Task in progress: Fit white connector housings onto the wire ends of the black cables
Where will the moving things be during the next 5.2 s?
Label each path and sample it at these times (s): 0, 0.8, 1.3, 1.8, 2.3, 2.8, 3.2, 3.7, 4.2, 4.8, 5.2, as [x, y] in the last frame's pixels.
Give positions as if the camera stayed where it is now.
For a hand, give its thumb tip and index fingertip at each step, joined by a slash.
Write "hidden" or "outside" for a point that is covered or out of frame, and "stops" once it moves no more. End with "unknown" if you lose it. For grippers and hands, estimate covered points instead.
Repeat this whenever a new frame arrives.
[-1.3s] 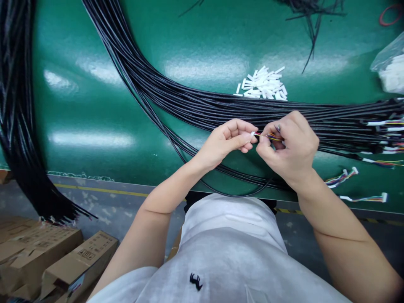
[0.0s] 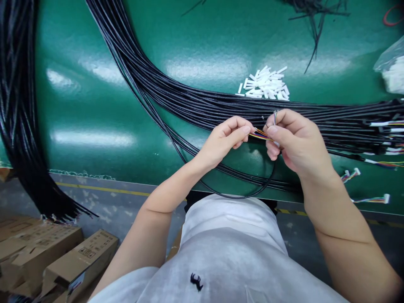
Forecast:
left hand: [260, 124]/[253, 133] [260, 131]/[257, 131] [259, 133]/[257, 130] [261, 137]/[255, 134] [262, 137]/[252, 134] [258, 129]/[253, 129] [261, 131]/[254, 131] [262, 129]/[254, 133] [261, 129]/[253, 133] [262, 135]/[253, 135] [263, 134]/[252, 135]
right hand: [261, 128]/[269, 130] [262, 137]/[265, 139] [259, 136]/[265, 140] [255, 138]/[262, 141] [254, 137]/[259, 140] [258, 133]/[264, 137] [260, 128]/[265, 133] [265, 125]/[272, 131] [263, 136]/[280, 131] [264, 130]/[278, 126] [261, 134]/[261, 134]

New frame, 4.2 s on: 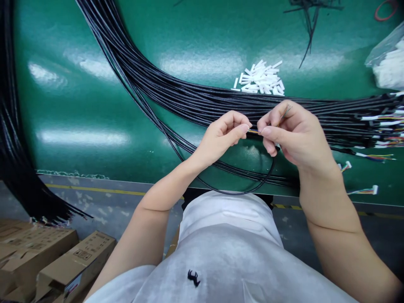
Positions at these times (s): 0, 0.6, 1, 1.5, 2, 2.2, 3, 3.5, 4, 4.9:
left hand: [257, 123]/[249, 129] [258, 129]/[248, 130] [258, 128]/[248, 131] [260, 129]/[248, 132] [261, 126]/[248, 133] [263, 130]/[250, 133] [255, 127]/[249, 124] [256, 127]/[250, 125] [257, 128]/[249, 128] [260, 130]/[246, 132]
right hand: [258, 131]/[276, 126] [260, 124]/[273, 120] [257, 129]/[257, 129] [255, 128]/[258, 134] [254, 130]/[261, 132] [253, 131]/[260, 136] [256, 131]/[260, 134] [257, 131]/[257, 133] [256, 132]/[258, 134] [255, 132]/[253, 135]

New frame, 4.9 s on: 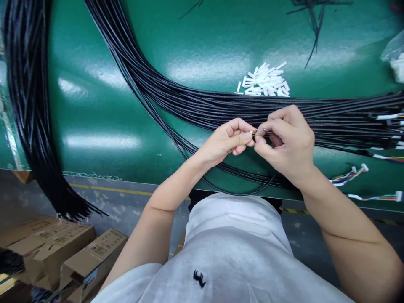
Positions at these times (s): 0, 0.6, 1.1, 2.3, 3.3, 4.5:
left hand: [262, 133]/[250, 134] [262, 136]/[251, 133] [255, 119]/[251, 126] [257, 123]/[246, 132] [259, 124]/[251, 130] [258, 125]/[253, 126]
right hand: [259, 135]/[257, 137] [255, 135]/[257, 139] [257, 124]/[266, 126] [252, 144]/[255, 130] [262, 135]/[265, 137] [259, 134]/[258, 137]

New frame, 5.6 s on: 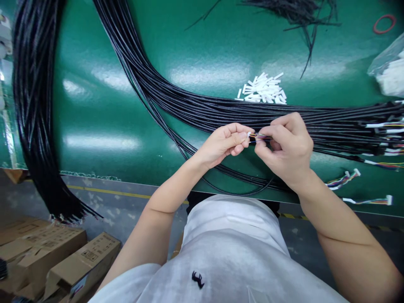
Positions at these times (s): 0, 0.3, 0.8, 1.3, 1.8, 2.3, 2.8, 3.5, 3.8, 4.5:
left hand: [259, 131]/[252, 134] [262, 134]/[253, 136] [261, 136]/[252, 135] [251, 131]/[250, 132] [259, 134]/[253, 134] [254, 128]/[244, 134] [255, 127]/[243, 135] [261, 128]/[245, 135] [258, 124]/[242, 131] [256, 118]/[243, 129]
right hand: [256, 138]/[257, 142] [254, 139]/[255, 142] [254, 140]/[255, 139] [261, 124]/[265, 129] [253, 139]/[260, 142] [247, 143]/[255, 138] [274, 117]/[274, 126] [267, 124]/[275, 129] [269, 124]/[276, 127] [265, 132]/[272, 131]

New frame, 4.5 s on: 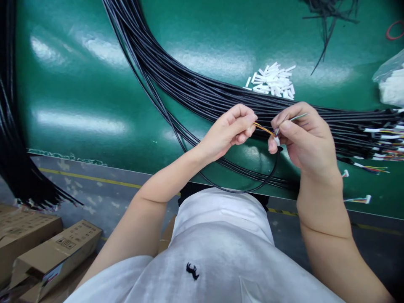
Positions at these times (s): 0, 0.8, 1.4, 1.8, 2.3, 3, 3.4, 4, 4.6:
left hand: [268, 109]/[250, 121] [267, 109]/[253, 118] [266, 125]/[267, 114] [279, 141]/[267, 122] [268, 130]/[253, 130] [273, 134]/[258, 134] [266, 133]/[258, 133] [262, 132]/[260, 135] [264, 124]/[267, 117]
right hand: [275, 125]/[281, 125] [269, 130]/[274, 126] [269, 134]/[273, 131] [266, 132]/[270, 129] [278, 120]/[281, 123] unknown

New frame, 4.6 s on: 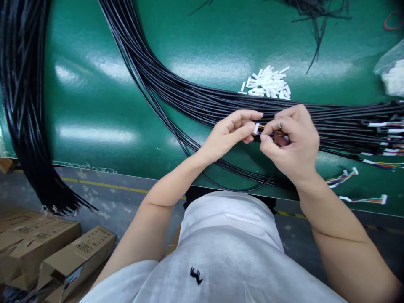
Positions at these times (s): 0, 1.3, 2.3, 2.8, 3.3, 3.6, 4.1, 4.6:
white connector housing: [256, 129] [256, 129] [258, 130] [256, 129] [249, 128] [246, 125] [244, 122] [255, 128]
left hand: [258, 127]/[263, 119] [263, 134]/[267, 125] [266, 135]/[267, 126] [264, 131]/[263, 126] [257, 127]/[255, 125] [252, 126]/[251, 121] [249, 124]/[250, 117] [261, 130]/[256, 134]
right hand: [263, 135]/[263, 136] [268, 131]/[263, 133] [265, 130]/[264, 134] [262, 131]/[263, 134] [273, 117]/[275, 122] [277, 118]/[275, 119] [271, 121]/[270, 122] [259, 128]/[260, 130]

